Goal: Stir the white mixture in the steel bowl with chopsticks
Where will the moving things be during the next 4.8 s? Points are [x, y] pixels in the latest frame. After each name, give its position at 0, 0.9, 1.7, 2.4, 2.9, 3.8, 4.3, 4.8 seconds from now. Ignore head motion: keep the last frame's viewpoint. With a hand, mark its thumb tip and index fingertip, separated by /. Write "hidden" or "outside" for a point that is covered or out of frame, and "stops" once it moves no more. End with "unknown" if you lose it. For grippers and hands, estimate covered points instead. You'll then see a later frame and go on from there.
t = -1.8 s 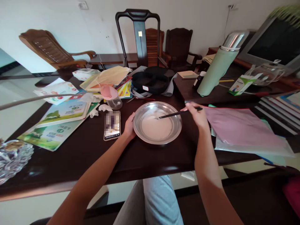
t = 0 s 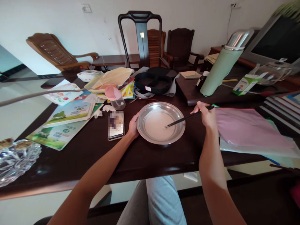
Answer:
pair of black chopsticks: [189, 116] [189, 118] [188, 115] [176, 116] [183, 114] [188, 115] [185, 118] [178, 120]
right hand: [195, 101]/[193, 112] [193, 103]/[191, 113] [193, 101]/[191, 112] [182, 108]/[181, 115] [188, 103]/[187, 112] [193, 102]/[191, 112] [189, 105]/[188, 114] [183, 109]/[183, 117]

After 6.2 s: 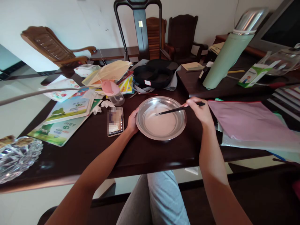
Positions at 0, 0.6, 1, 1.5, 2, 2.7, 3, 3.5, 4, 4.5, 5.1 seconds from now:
pair of black chopsticks: [181, 109] [189, 112] [189, 112] [181, 114] [177, 112] [187, 113] [189, 108] [191, 110] [185, 113] [178, 113] [189, 109]
right hand: [187, 100]/[186, 107] [194, 96]/[193, 108] [193, 96]/[192, 108] [186, 102]/[185, 110] [183, 104]/[182, 110] [191, 97]/[190, 108] [195, 94]/[192, 105] [195, 94]/[194, 106] [190, 98]/[189, 108] [183, 103]/[183, 110] [193, 96]/[191, 106]

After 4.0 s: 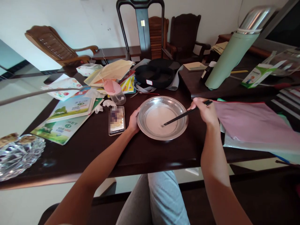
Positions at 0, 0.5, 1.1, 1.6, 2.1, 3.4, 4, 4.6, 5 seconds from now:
pair of black chopsticks: [187, 113] [179, 113] [191, 109] [189, 112] [181, 113] [178, 112] [192, 110] [181, 114] [179, 113]
right hand: [192, 98]/[191, 108] [185, 103]/[184, 110] [195, 96]/[193, 106] [194, 97]/[192, 108] [187, 101]/[185, 110] [184, 104]/[184, 110] [197, 95]/[194, 107] [187, 101]/[186, 110] [184, 103]/[184, 110]

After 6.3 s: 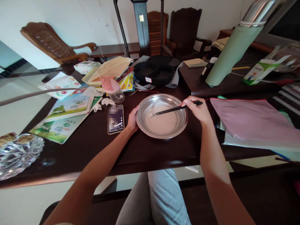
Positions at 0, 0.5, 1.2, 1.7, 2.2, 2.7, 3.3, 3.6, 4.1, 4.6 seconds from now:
pair of black chopsticks: [179, 108] [186, 106] [179, 109] [183, 107] [192, 108] [187, 111] [183, 107] [178, 111] [183, 107] [192, 108]
right hand: [184, 100]/[183, 107] [191, 95]/[189, 104] [186, 99]/[185, 107] [188, 98]/[187, 105] [197, 93]/[194, 105] [192, 96]/[191, 107] [188, 98]/[187, 106] [184, 102]/[184, 109] [188, 98]/[187, 106] [195, 94]/[193, 105]

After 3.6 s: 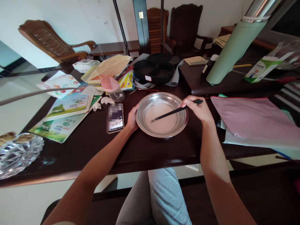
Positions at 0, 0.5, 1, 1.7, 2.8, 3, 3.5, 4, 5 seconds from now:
pair of black chopsticks: [178, 110] [183, 106] [192, 106] [182, 106] [178, 111] [190, 105] [189, 109] [179, 110] [188, 109]
right hand: [184, 100]/[184, 107] [188, 97]/[187, 104] [195, 92]/[193, 104] [187, 97]/[186, 104] [184, 100]/[183, 108] [194, 92]/[191, 103] [192, 94]/[191, 105] [185, 99]/[184, 107] [193, 93]/[191, 105]

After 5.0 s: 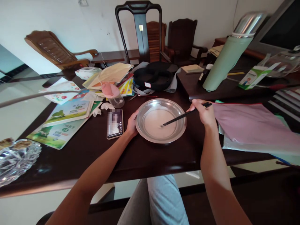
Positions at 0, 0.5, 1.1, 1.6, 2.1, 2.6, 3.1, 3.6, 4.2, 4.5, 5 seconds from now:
pair of black chopsticks: [187, 114] [177, 116] [186, 113] [180, 117] [177, 114] [183, 112] [185, 115] [177, 117] [185, 112] [179, 113] [188, 113]
right hand: [190, 99]/[189, 110] [182, 106]/[182, 113] [189, 99]/[189, 110] [184, 104]/[185, 113] [183, 105]/[183, 111] [187, 100]/[187, 109] [189, 100]/[188, 111] [182, 106]/[183, 113] [188, 100]/[188, 109] [184, 104]/[184, 112] [191, 99]/[190, 110]

